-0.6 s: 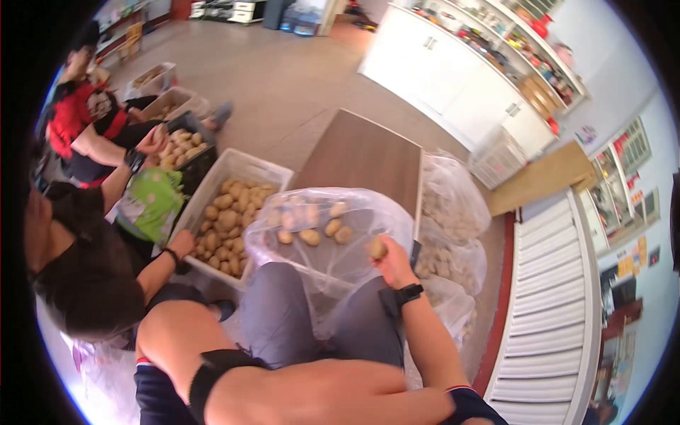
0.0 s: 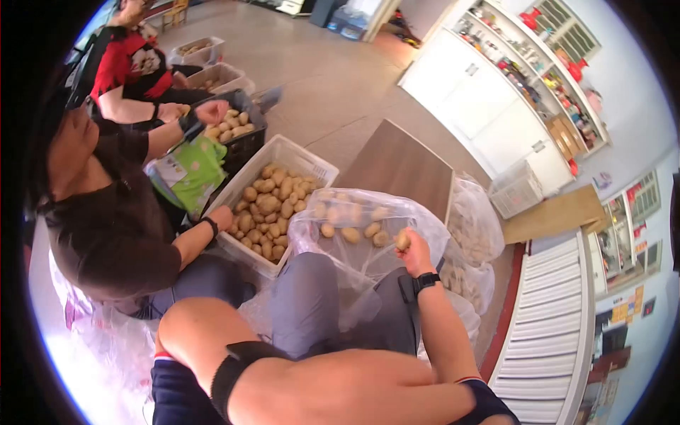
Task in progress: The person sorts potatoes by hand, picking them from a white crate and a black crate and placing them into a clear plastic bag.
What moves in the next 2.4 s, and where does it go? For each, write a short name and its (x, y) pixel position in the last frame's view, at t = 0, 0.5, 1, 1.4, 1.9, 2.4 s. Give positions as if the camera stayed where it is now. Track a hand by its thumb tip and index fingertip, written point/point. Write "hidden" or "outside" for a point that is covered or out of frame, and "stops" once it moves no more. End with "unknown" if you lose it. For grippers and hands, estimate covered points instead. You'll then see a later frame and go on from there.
small yellow-brown potato: (403, 241) (388, 252) (374, 262) (374, 272) (362, 268) (349, 264)
left hand: outside (376, 267)/(394, 260) (358, 249)/(360, 250) (362, 255)/(362, 257) (363, 266)/(361, 267) (348, 251)/(349, 254)
right hand: (409, 228)/(401, 233) (389, 240)/(382, 242) (380, 249)/(372, 253) (382, 256)/(372, 266) (366, 261)/(356, 272) (362, 264)/(357, 273)

